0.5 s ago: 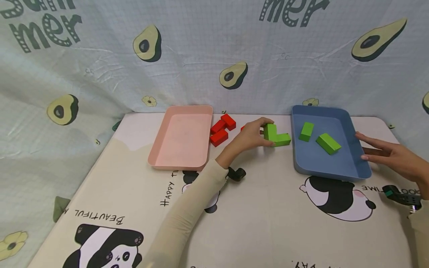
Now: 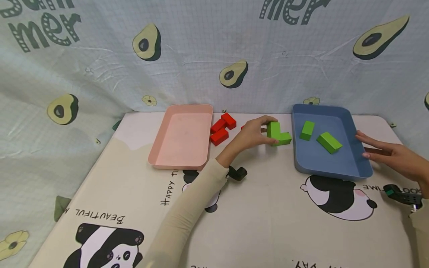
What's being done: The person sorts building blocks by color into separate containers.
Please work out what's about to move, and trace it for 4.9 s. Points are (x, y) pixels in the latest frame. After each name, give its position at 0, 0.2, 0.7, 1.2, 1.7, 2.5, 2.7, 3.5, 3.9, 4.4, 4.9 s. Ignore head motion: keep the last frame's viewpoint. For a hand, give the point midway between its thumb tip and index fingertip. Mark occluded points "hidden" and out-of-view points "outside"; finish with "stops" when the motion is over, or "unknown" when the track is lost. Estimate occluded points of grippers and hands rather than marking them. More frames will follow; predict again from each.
green rectangular block: (274, 131) (275, 131) (278, 131) (282, 133) (285, 134) (288, 135) (289, 136) (296, 136) (300, 139) (302, 141) (303, 144)
left hand: (274, 133) (276, 132) (279, 133) (282, 134) (285, 136) (288, 137) (289, 137) (297, 137) (300, 139) (303, 142) (304, 144)

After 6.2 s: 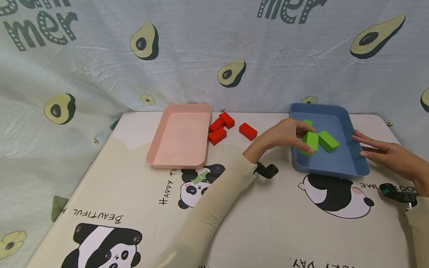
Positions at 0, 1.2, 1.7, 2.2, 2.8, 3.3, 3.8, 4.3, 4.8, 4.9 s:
green rectangular block: (310, 143) (324, 142) (326, 143) (325, 149) (329, 144) (333, 149) (337, 152) (338, 152) (334, 158) (334, 158)
left hand: (311, 143) (325, 143) (327, 143) (326, 148) (331, 144) (333, 148) (338, 151) stops

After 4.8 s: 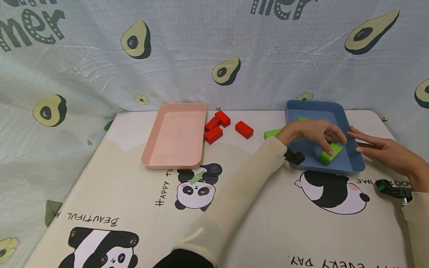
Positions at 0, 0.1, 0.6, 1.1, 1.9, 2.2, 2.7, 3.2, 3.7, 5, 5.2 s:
green rectangular block: (271, 134) (271, 134) (271, 134) (271, 134) (277, 137) (278, 139) (278, 141) (277, 140) (276, 135) (279, 132) (279, 133)
left hand: (336, 149) (336, 149) (315, 141) (287, 132) (274, 135) (275, 138) (275, 140) (276, 140) (274, 136) (279, 133) (279, 134)

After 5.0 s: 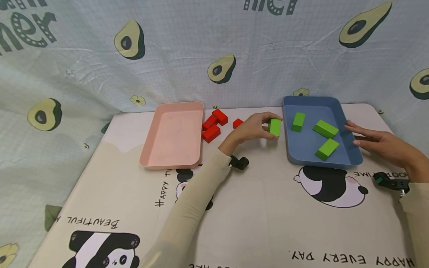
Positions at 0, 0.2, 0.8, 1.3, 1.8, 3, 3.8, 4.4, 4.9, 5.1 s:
green rectangular block: (275, 128) (275, 129) (275, 131) (276, 130) (280, 130) (284, 130) (291, 131) (296, 133) stops
left hand: (276, 129) (276, 130) (277, 132) (278, 131) (281, 132) (286, 131) (293, 133) (298, 134) stops

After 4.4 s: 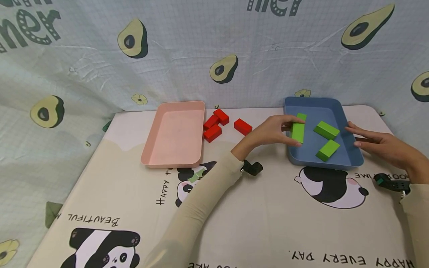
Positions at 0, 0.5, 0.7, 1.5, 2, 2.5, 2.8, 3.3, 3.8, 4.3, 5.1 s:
green rectangular block: (298, 133) (299, 133) (299, 133) (303, 134) (306, 133) (307, 133) (309, 133) (310, 136) (310, 138) (311, 138) (315, 137)
left hand: (299, 135) (301, 135) (301, 135) (305, 135) (308, 135) (310, 134) (311, 135) (312, 138) (311, 140) (312, 140) (316, 139)

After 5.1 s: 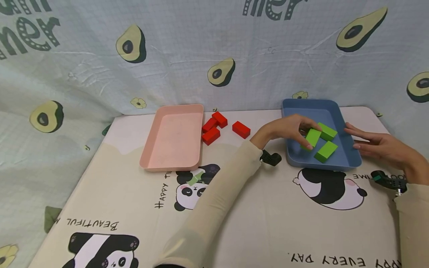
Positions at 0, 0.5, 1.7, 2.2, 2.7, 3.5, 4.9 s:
green rectangular block: (312, 138) (312, 139) (314, 136) (305, 145) stops
left hand: (313, 140) (315, 139) (318, 137) (312, 134) (280, 131) (233, 127) (193, 133)
right hand: (346, 137) (346, 138) (346, 137) (346, 137) (346, 138) (345, 139) (317, 134)

